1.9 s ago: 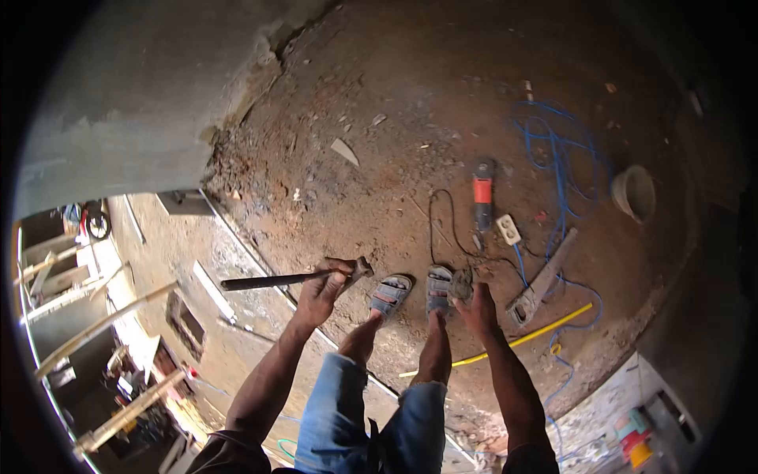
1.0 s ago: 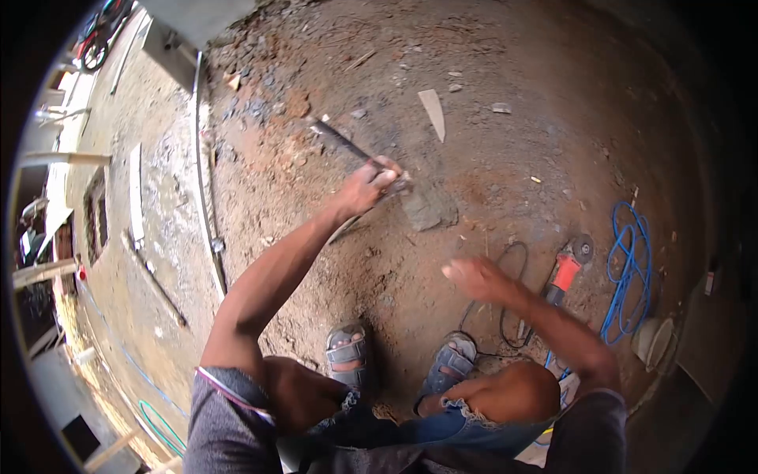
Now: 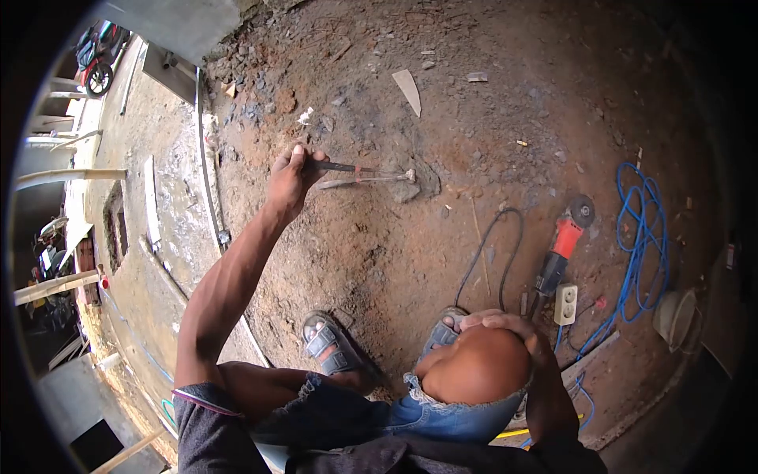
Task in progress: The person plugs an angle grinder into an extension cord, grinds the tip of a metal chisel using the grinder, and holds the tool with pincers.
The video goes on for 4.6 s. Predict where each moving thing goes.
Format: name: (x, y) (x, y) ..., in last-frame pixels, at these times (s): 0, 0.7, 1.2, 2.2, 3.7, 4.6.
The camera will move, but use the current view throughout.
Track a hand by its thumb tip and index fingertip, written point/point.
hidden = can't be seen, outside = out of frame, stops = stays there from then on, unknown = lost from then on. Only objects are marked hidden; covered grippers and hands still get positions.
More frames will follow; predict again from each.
long-handled metal pincers: (355, 174) (367, 185) (369, 196) hidden hidden (369, 196)
red and black angle grinder: (565, 243) (565, 243) (567, 241) (409, 237) (415, 261) (431, 244)
red plug on black cord: (600, 303) (600, 303) (600, 303) (600, 303) (581, 310) (579, 306)
left hand: (300, 146)/(311, 150) (326, 200)/(319, 193) (334, 210)/(339, 199) (422, 259)/(418, 232) (423, 290)/(418, 253) (438, 273)/(433, 244)
right hand: (518, 337)/(476, 322) (543, 286)/(573, 272) (540, 256)/(570, 258) (582, 326)/(579, 325) (585, 315)/(586, 313) (575, 306)/(576, 305)

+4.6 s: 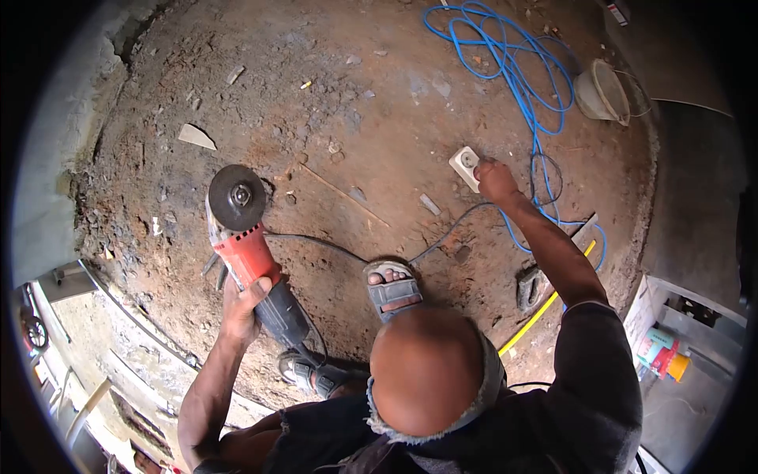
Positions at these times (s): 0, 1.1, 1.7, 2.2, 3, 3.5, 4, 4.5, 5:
red and black angle grinder: (253, 263) (312, 184) (325, 193) (326, 175) (570, 24) (538, 2) (338, 177) (323, 179) (328, 186)
left hand: (266, 283)/(263, 258) (309, 189)/(318, 168) (337, 195)/(333, 187) (332, 179)/(320, 169) (376, 215)/(354, 196) (500, 253)/(496, 249) (322, 205)/(342, 185) (318, 178)/(337, 185) (319, 178)/(339, 195)
right hand: (481, 175)/(481, 173) (329, 239)/(330, 182) (326, 231)/(341, 179) (324, 196)/(342, 161) (540, 79)/(578, 6) (508, 78)/outside (353, 203)/(370, 157) (336, 203)/(351, 169) (337, 215)/(351, 180)

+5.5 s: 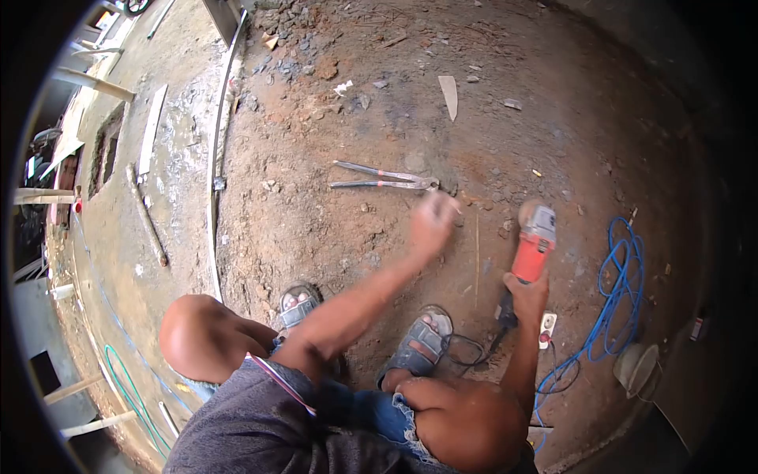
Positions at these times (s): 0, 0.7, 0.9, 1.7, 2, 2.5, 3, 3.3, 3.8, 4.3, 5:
long-handled metal pincers: (384, 179) (392, 182) (381, 171) (391, 155) (398, 151) (387, 155) (393, 163) stops
red and black angle grinder: (529, 262) (518, 281) (506, 273) (473, 233) (473, 232) (468, 228) stops
left hand: (456, 200)/(450, 206) (379, 171)/(381, 167) (372, 171)/(378, 168) (376, 123)/(390, 134) (401, 130)/(394, 135) (367, 131)/(369, 134) (380, 141)/(381, 143) stops
right hand: (510, 277)/(533, 267) (499, 301)/(521, 282) (489, 293)/(511, 272) (459, 255)/(475, 232) (458, 255)/(474, 233) (454, 250)/(469, 231) (453, 255)/(469, 235) (450, 259)/(465, 237) (450, 256)/(466, 234) stops

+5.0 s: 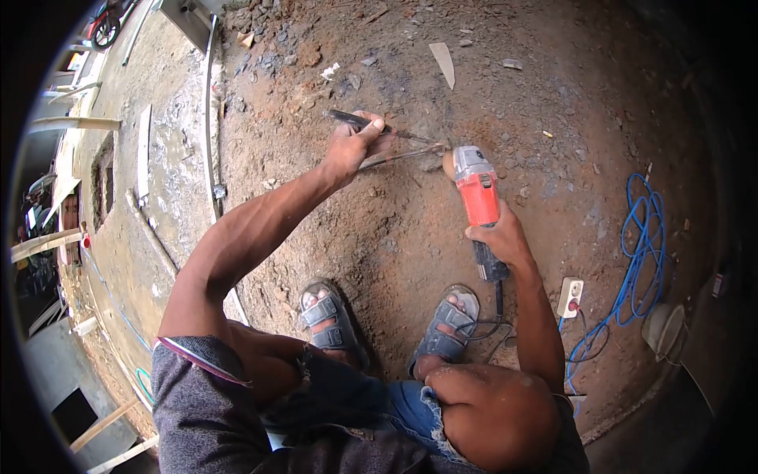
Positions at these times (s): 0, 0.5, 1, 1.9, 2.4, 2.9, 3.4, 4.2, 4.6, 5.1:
red and black angle grinder: (481, 204) (482, 200) (480, 195) (483, 192) (484, 189) stops
right hand: (471, 232)/(485, 205) (472, 227)/(485, 202) (471, 222)/(486, 197) (475, 217)/(485, 193) (476, 214)/(487, 193) stops

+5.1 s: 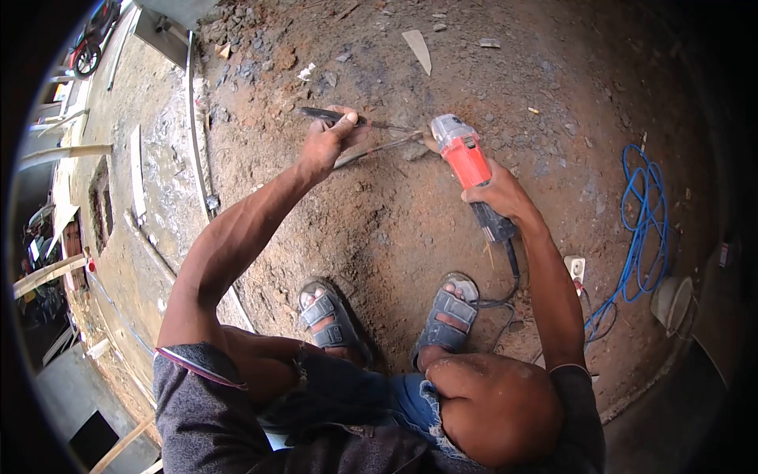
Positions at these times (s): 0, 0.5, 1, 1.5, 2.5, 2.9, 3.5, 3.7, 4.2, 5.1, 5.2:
red and black angle grinder: (470, 168) (470, 168) (470, 167) (470, 168) (470, 168) (470, 167) (472, 167) (470, 166) (470, 166) (478, 191) (477, 194)
right hand: (467, 198)/(469, 173) (466, 198)/(468, 174) (467, 198)/(470, 176) (466, 196)/(469, 176) (468, 198)/(470, 175) (467, 199)/(469, 174) (468, 197)/(471, 176) (468, 197)/(470, 175) (468, 196)/(470, 174) (472, 220)/(479, 190) (471, 220)/(478, 189)

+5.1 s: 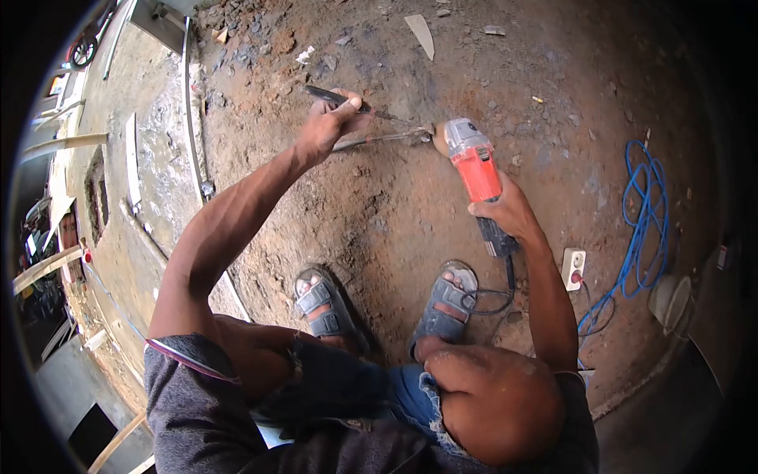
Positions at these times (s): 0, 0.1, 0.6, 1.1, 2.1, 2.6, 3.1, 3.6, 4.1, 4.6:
right hand: (473, 208)/(481, 178) (472, 208)/(480, 176) (472, 204)/(479, 174) (474, 199)/(477, 170) (476, 196)/(478, 167) (477, 194)/(478, 162) (477, 195)/(477, 164) (478, 192)/(480, 163) (473, 203)/(476, 173) (475, 200)/(476, 169)

